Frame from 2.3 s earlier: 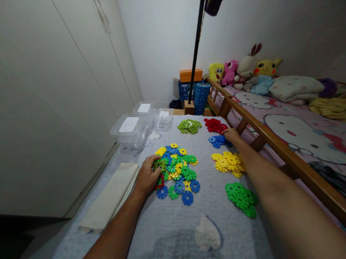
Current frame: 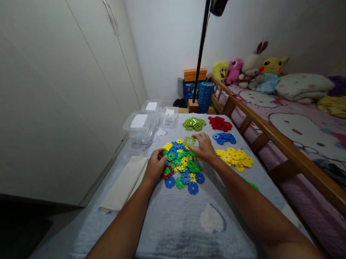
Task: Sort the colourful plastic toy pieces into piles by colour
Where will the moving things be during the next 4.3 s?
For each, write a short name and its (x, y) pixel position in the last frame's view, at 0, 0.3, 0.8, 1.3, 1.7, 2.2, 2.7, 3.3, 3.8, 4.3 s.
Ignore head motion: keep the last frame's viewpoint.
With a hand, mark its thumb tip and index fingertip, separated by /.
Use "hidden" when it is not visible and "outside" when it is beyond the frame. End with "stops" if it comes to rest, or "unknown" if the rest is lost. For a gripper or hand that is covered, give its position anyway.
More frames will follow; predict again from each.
lime green square plastic piece: (190, 142) (207, 128) (197, 125) (197, 125) hidden hidden hidden hidden hidden hidden
red square plastic piece: (168, 171) (168, 171) (168, 171) (168, 171) (167, 172) (165, 174) (187, 148) (227, 127) (225, 126) hidden
left hand: (167, 156)/(165, 151) (168, 156)/(166, 151) (167, 155)/(166, 151) (159, 150)/(164, 149) (156, 149)/(163, 150) (160, 146)/(164, 148) unknown
right hand: (190, 147)/(191, 138) (205, 132)/(208, 127) (197, 123)/(199, 121) (199, 127)/(199, 123) (171, 173)/(167, 165) (170, 176)/(163, 169) (188, 154)/(187, 148) (228, 128)/(229, 128) (229, 126)/(228, 124) (223, 131)/(222, 127)

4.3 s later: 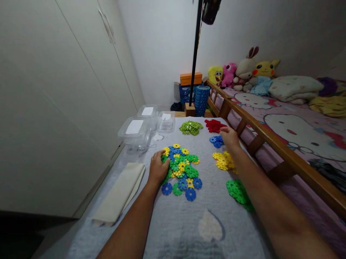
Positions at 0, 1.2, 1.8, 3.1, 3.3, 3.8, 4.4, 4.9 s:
heap of mixed colour plastic pieces: (181, 170) (177, 163) (176, 164) (174, 165) stops
left hand: (168, 159)/(166, 152) (180, 177)/(174, 155) (172, 197)/(167, 159) (180, 179)/(170, 154) (179, 176)/(171, 154) (169, 160)/(165, 151) stops
right hand: (219, 134)/(218, 130) (177, 172)/(183, 155) (180, 156)/(184, 147) (177, 160)/(174, 155) (181, 156)/(176, 152) (181, 157)/(177, 156) (180, 160)/(177, 159) (180, 161)/(176, 160)

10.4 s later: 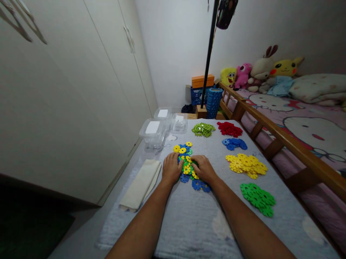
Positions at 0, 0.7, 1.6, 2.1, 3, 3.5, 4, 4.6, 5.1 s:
left hand: (181, 160)/(180, 155) (183, 161)/(181, 155) (187, 157)/(187, 146) (186, 186)/(181, 156) (189, 181)/(185, 161) (191, 185)/(181, 154) (191, 186)/(181, 154) (188, 180)/(182, 157) (187, 174)/(183, 160)
right hand: (193, 165)/(189, 161) (193, 163)/(187, 158) (188, 154)/(182, 146) (196, 191)/(200, 161) (200, 165)/(197, 164) (187, 157)/(187, 159) (183, 160)/(183, 153) (192, 169)/(188, 162) (198, 165)/(194, 164)

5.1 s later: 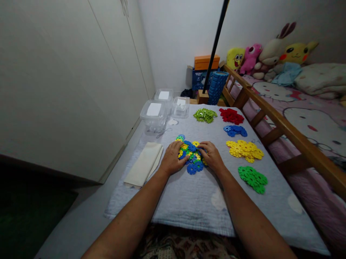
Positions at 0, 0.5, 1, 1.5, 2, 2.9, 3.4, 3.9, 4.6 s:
blue plastic snowflake disc: (201, 149) (208, 141) (234, 129) (235, 128) hidden hidden hidden hidden hidden
blue plastic snowflake disc: hidden (207, 161) (207, 161) (207, 161) (207, 161) (209, 152) (208, 154) (221, 139) (238, 129)
left hand: (189, 156)/(185, 144) (191, 164)/(187, 145) (190, 158)/(187, 146) (190, 158)/(187, 146) (189, 156)/(185, 145) (186, 154)/(184, 144) (186, 154)/(184, 144) stops
right hand: (200, 149)/(196, 148) (211, 140)/(208, 139) (236, 130)/(234, 131) (237, 130)/(235, 130) (206, 155)/(203, 151) (208, 154)/(202, 148) (209, 152)/(206, 150) (224, 139)/(222, 138) (237, 125)/(239, 127)

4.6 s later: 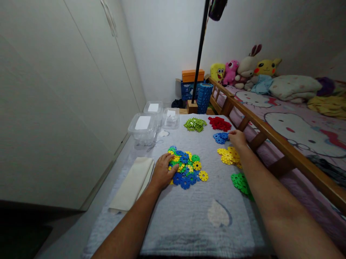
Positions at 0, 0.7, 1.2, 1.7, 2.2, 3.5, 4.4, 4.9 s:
yellow plastic snowflake disc: (197, 165) (197, 165) (200, 164) (202, 166) (226, 154) hidden hidden hidden
green plastic snowflake disc: (196, 158) (196, 158) (196, 158) (196, 158) (196, 158) (197, 159) (232, 164) (246, 178)
right hand: (225, 132)/(228, 134) (195, 163)/(193, 158) (203, 165)/(196, 159) (204, 166)/(199, 163) (226, 153)/(224, 152) (201, 163)/(197, 161) (232, 163)/(231, 161) (246, 177)/(243, 177)

